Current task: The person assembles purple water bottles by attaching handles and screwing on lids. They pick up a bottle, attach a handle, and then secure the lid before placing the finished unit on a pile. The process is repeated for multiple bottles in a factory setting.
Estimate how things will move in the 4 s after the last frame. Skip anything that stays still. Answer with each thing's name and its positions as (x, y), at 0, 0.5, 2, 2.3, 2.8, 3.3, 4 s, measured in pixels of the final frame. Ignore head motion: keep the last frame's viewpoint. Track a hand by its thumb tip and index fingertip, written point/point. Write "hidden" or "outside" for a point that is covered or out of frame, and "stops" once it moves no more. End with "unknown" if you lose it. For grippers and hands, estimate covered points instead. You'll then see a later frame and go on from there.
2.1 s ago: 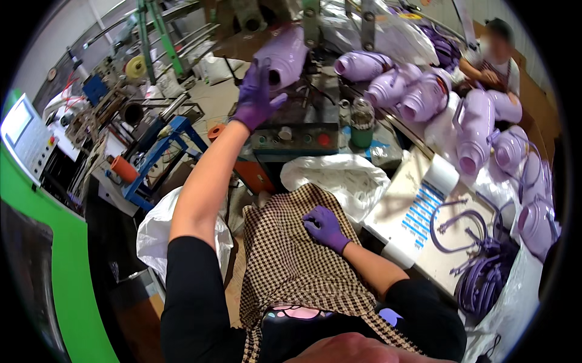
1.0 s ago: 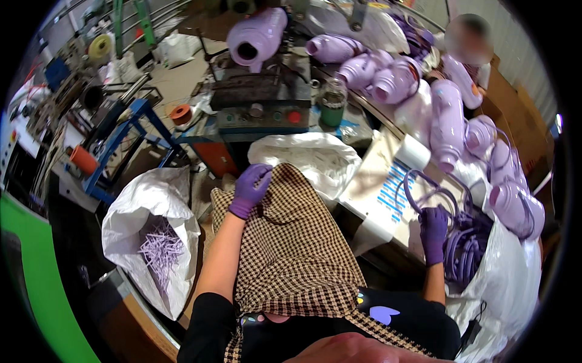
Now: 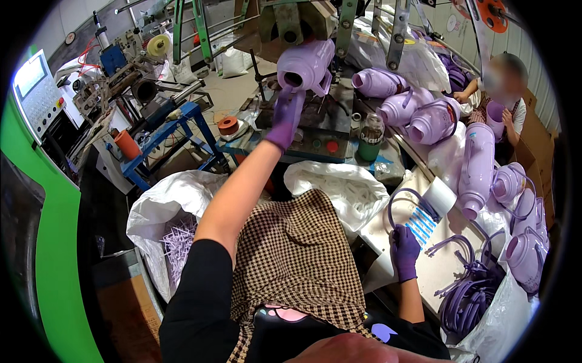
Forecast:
purple bottle with bear print: (306, 66) (307, 62) (281, 242) (286, 243) (291, 238) (287, 240) (277, 242)
purple curved handle: (406, 191) (406, 192) (282, 111) (243, 260) (299, 113) (285, 117) (305, 149)
left hand: (303, 93)/(293, 86) (304, 59)/(296, 64) (261, 165)/(282, 164) (273, 171)/(287, 171) (260, 165)/(257, 146) (249, 171)/(267, 161) (260, 213)/(256, 204)
right hand: (394, 234)/(397, 230) (394, 235)/(397, 231) (318, 142)/(301, 150) (289, 240)/(291, 231) (331, 155)/(311, 156) (351, 167)/(322, 159) (341, 154)/(309, 159)

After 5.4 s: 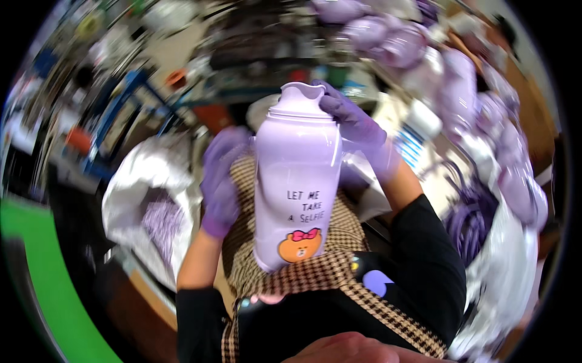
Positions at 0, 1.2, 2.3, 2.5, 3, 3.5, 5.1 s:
purple bottle with bear print: (296, 177) (503, 82) (474, 74) hidden hidden hidden hidden
purple curved handle: (356, 168) (535, 90) hidden hidden hidden hidden hidden
purple bottle with rabbit print: hidden hidden hidden hidden (132, 330) (171, 323) (131, 277)
left hand: (228, 172)/(240, 143) (283, 181)/(283, 178) (284, 182)/(290, 176) (287, 172)/(286, 165) (177, 222)/(174, 215) (195, 347)/(207, 349) (144, 255)/(131, 248)
right hand: (323, 104)/(311, 96) (484, 95)/(489, 90) (265, 220)/(244, 216) (302, 166)/(300, 169) (318, 151)/(319, 163) (309, 149)/(312, 160) (249, 191)/(242, 183)

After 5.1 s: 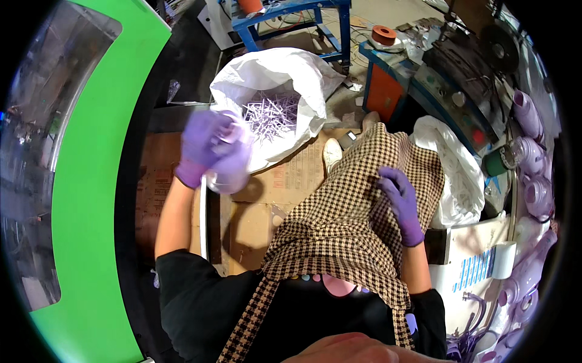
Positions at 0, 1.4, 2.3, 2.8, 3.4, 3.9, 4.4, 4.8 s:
purple bottle with rabbit print: (229, 154) (314, 106) (335, 154) (353, 154) (346, 150) (319, 152) (395, 157) (399, 176)
left hand: (244, 141)/(240, 126) (302, 112)/(276, 79) (336, 185)/(336, 171) (354, 190)/(347, 133) (352, 188)/(360, 155) (312, 178)/(262, 134) (332, 260)/(340, 253) (329, 237)/(337, 244)
right hand: (382, 181)/(380, 168) (419, 183)/(425, 169) (460, 185)/(465, 181) (358, 195)/(352, 180) (349, 202)/(343, 186) (393, 193)/(397, 182) (446, 192)/(455, 184) (451, 283)/(460, 281)

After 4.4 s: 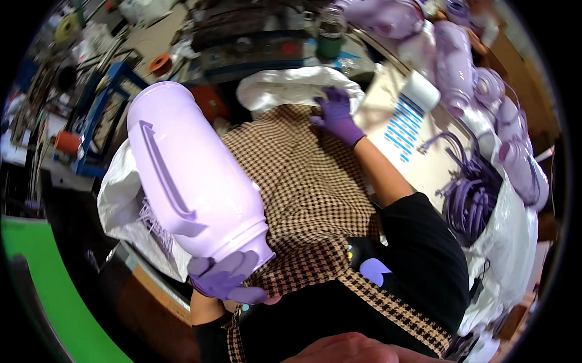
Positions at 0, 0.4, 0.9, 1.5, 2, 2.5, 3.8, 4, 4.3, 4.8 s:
purple bottle with rabbit print: (195, 177) (247, 158) (248, 161) (253, 160) (183, 162) outside outside stops
purple curved handle: hidden hidden hidden hidden hidden hidden (472, 142) (472, 142) (466, 127) (439, 88)
blue and white barcode sticker: hidden hidden (407, 155) (256, 108) hidden hidden hidden hidden hidden hidden
left hand: (266, 273)/(255, 269) (264, 248)/(273, 247) (265, 252)/(280, 248) (261, 236)/(282, 230) (182, 228)/(147, 229) (196, 41)/(186, 33) (247, 130)/(246, 116) (224, 123)/(222, 112) (222, 120)/(222, 113) (231, 117)/(230, 110)
right hand: (316, 112)/(317, 98) (401, 162)/(406, 152) (396, 151)/(399, 146) (256, 106)/(257, 105) (287, 125)/(295, 111) (306, 134)/(305, 119) (415, 122)/(421, 116) (428, 126)/(437, 130) (444, 132)/(446, 125) (406, 126)/(403, 109)

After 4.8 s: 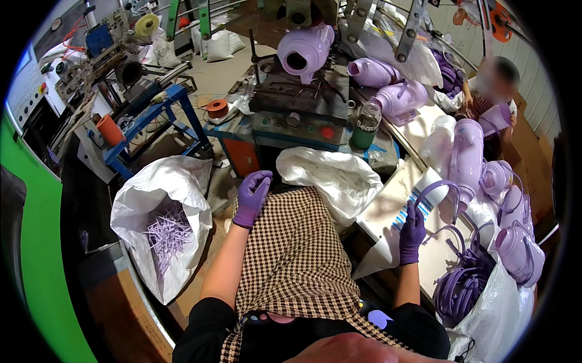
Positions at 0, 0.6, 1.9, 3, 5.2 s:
purple bottle with rabbit print: (305, 50) (305, 50) (246, 101) (282, 226) (297, 223)
purple curved handle: (440, 183) (432, 185) (440, 186) (251, 202) (335, 272)
left hand: (268, 180)/(269, 173) (282, 173)/(282, 165) (169, 147)/(170, 139) (274, 160)/(283, 148) (272, 259)/(282, 249)
right hand: (412, 217)/(411, 201) (399, 221)/(407, 202) (424, 219)/(424, 218) (298, 186)/(303, 180) (317, 148)/(299, 147)

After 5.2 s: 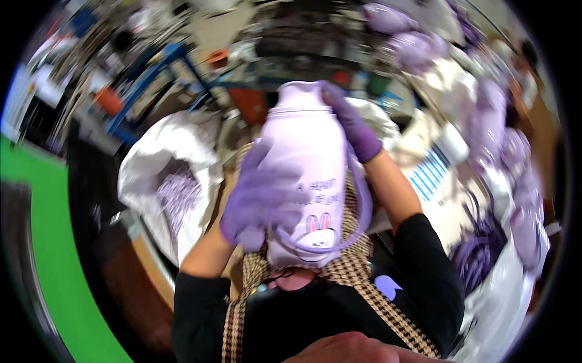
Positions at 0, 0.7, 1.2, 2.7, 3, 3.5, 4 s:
purple bottle with rabbit print: (306, 172) (533, 136) (520, 116) hidden hidden hidden hidden
purple curved handle: (350, 231) (549, 128) (533, 110) hidden hidden hidden hidden
left hand: (279, 216)/(290, 202) (256, 168)/(262, 170) (275, 176)/(277, 175) (179, 235)/(182, 232) (177, 276)/(178, 274) (173, 292)/(174, 290) (165, 313)/(172, 311)
right hand: (327, 90)/(307, 89) (527, 166)/(523, 155) (524, 145)/(522, 135) (338, 150)/(316, 143) (337, 150)/(316, 143) (320, 164)/(305, 153) (255, 183)/(244, 169)

